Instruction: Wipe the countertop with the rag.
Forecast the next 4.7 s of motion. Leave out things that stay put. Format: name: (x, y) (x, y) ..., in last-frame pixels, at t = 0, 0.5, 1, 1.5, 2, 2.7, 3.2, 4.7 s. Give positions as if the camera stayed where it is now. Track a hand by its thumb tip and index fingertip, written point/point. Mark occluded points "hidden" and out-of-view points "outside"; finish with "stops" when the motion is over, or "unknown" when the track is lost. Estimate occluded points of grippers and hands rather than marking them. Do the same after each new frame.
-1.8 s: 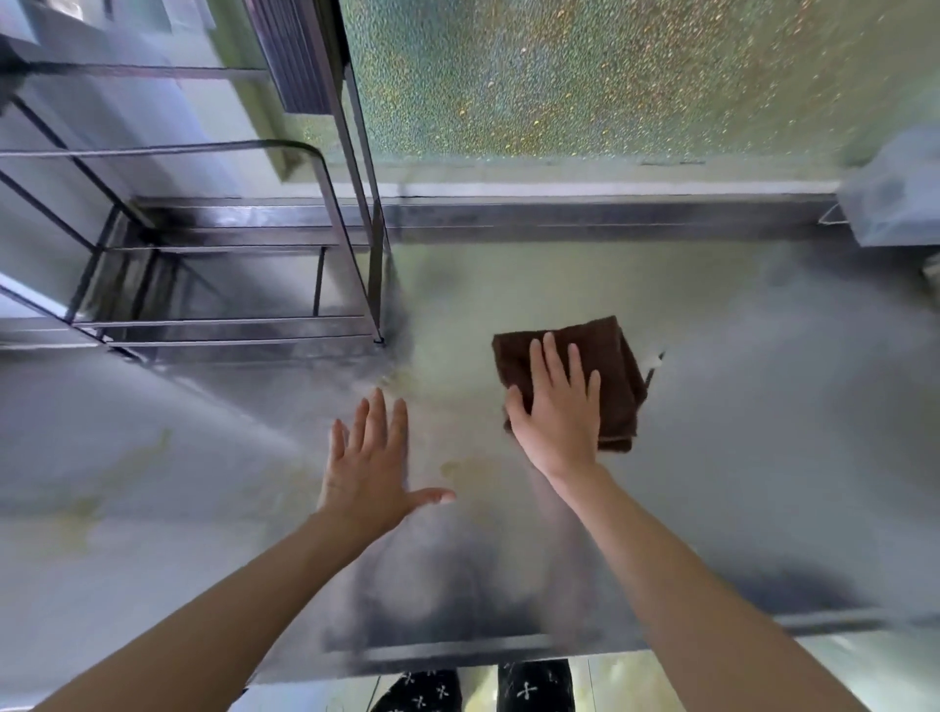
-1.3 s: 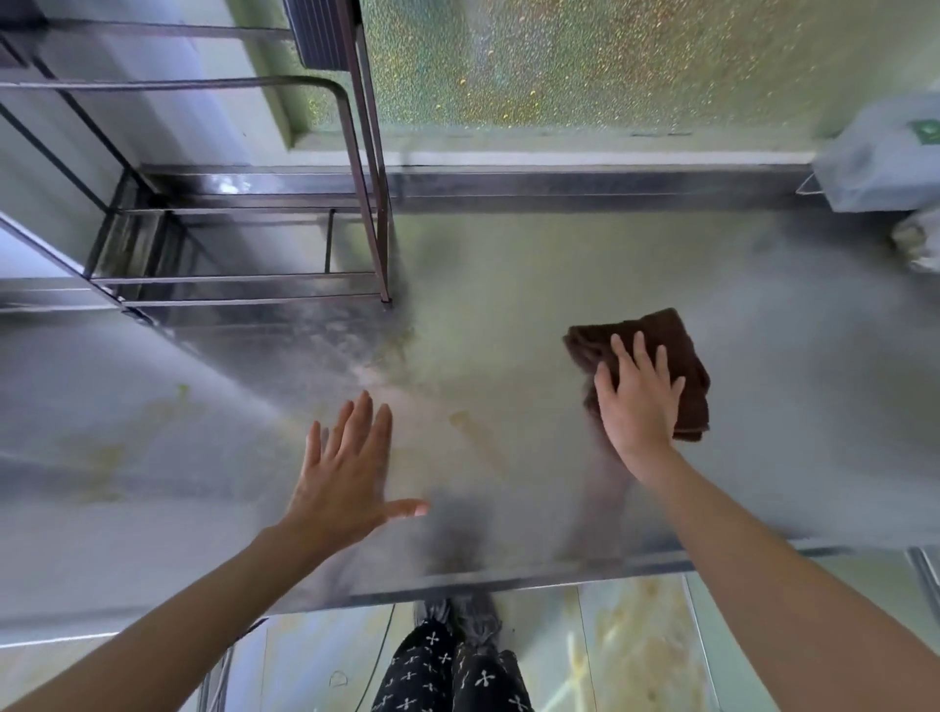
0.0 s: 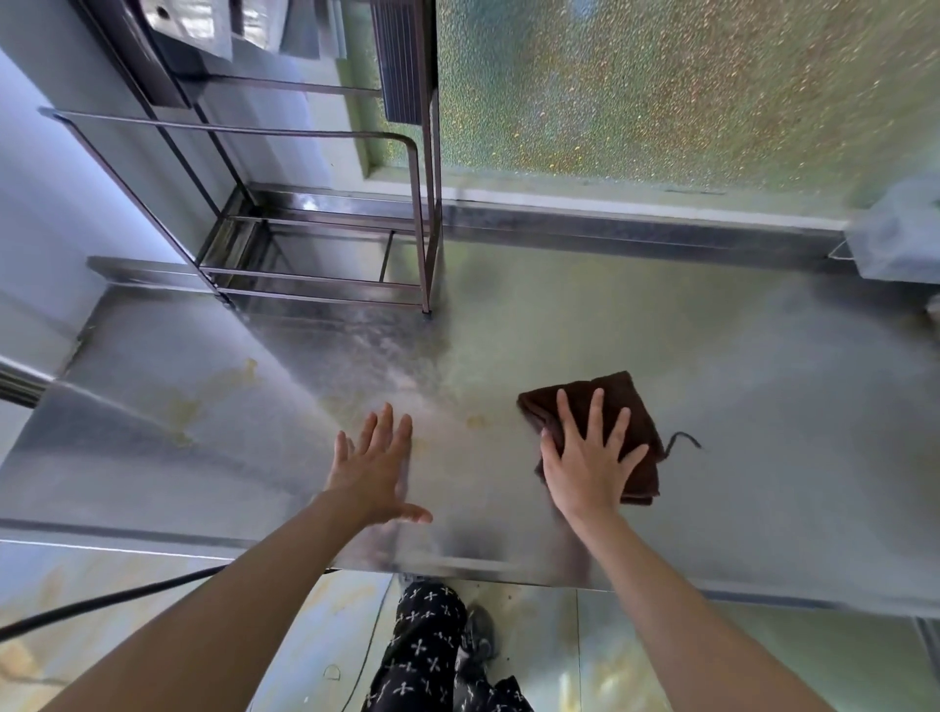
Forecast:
dark brown rag: (593, 436) (555, 427) (501, 418) (449, 397) (396, 387) (409, 395) (434, 457) (322, 457)
left hand: (434, 515)/(404, 408) (421, 475)/(388, 398) (318, 449)/(311, 360) (274, 427)/(287, 350) (274, 424)/(268, 376) (210, 472)/(233, 371) (200, 487)/(194, 407) (153, 474)/(139, 425)
right hand: (543, 427)/(562, 388) (510, 428)/(530, 383) (461, 408)/(488, 374) (410, 388)/(434, 361) (369, 391)/(379, 364) (374, 380)/(399, 357) (399, 446)/(431, 415) (284, 478)/(296, 438)

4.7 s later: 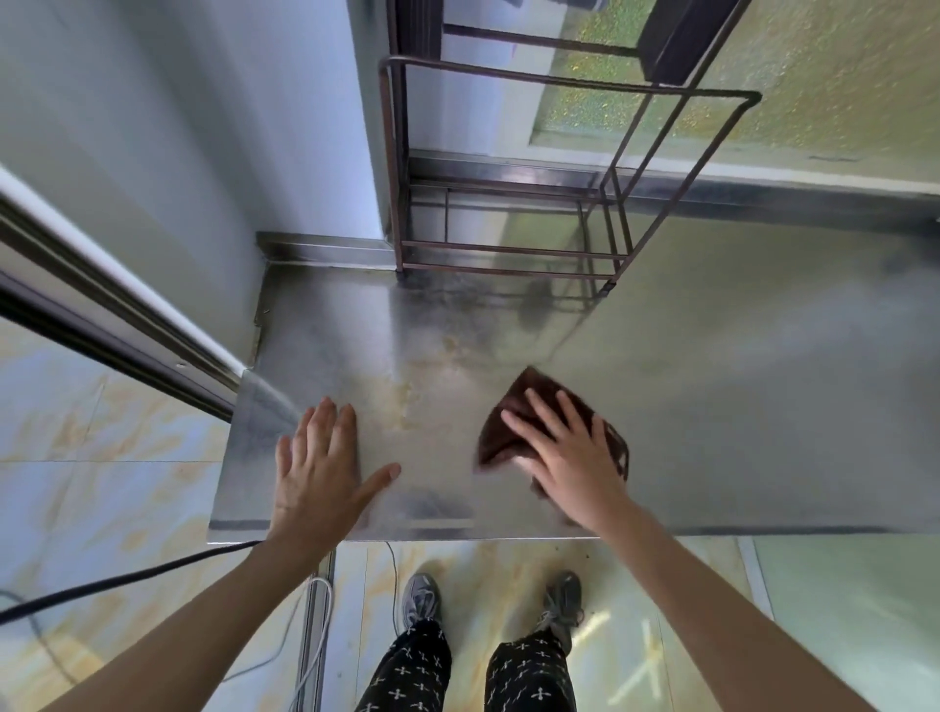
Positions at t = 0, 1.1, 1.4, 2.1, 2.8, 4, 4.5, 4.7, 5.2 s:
dark brown rag: (551, 433) (424, 359) (371, 342) (334, 361) (361, 398) (371, 410) (488, 454) (491, 471) (615, 502)
left hand: (399, 462)/(342, 413) (374, 451)/(302, 407) (359, 448)/(262, 402) (334, 473)/(230, 410) (304, 533)/(223, 459) (278, 573)/(180, 468) (365, 575)/(320, 475) (374, 543)/(358, 464) (487, 521)/(468, 478)
right hand: (518, 456)/(509, 416) (421, 398)/(376, 368) (343, 370)/(329, 339) (326, 396)/(286, 380) (351, 431)/(313, 404) (333, 425)/(325, 380) (462, 487)/(458, 437) (454, 506)/(454, 452) (591, 579)/(585, 494)

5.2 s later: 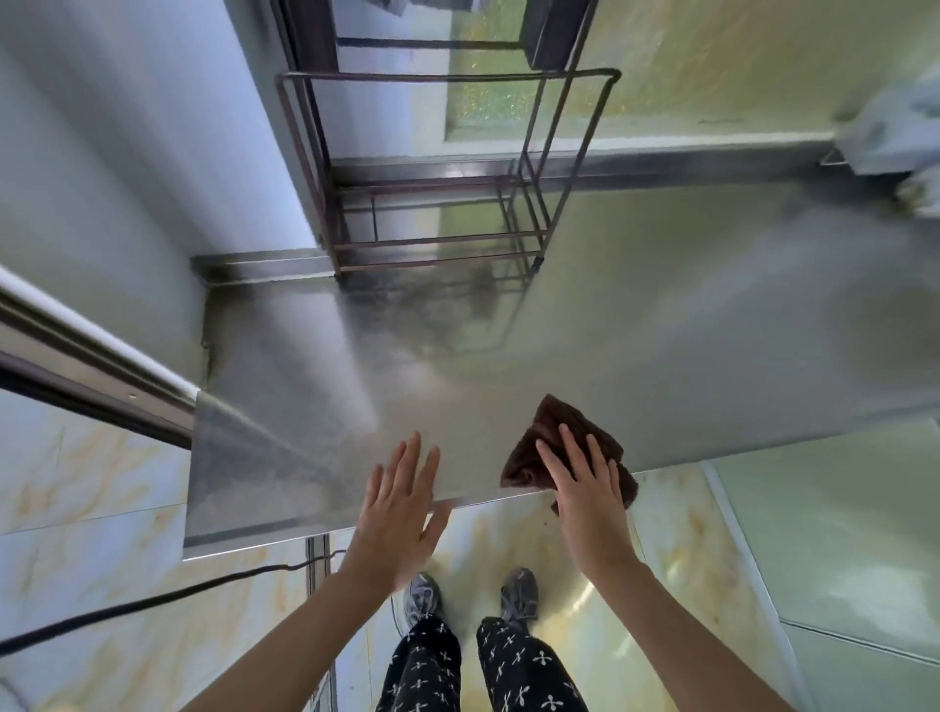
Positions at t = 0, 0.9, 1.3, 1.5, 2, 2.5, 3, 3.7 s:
dark brown rag: (570, 455) outside outside outside outside hidden hidden hidden
left hand: (449, 488)/(431, 457) outside outside outside outside unknown
right hand: (560, 529)/(542, 453) outside outside outside outside unknown

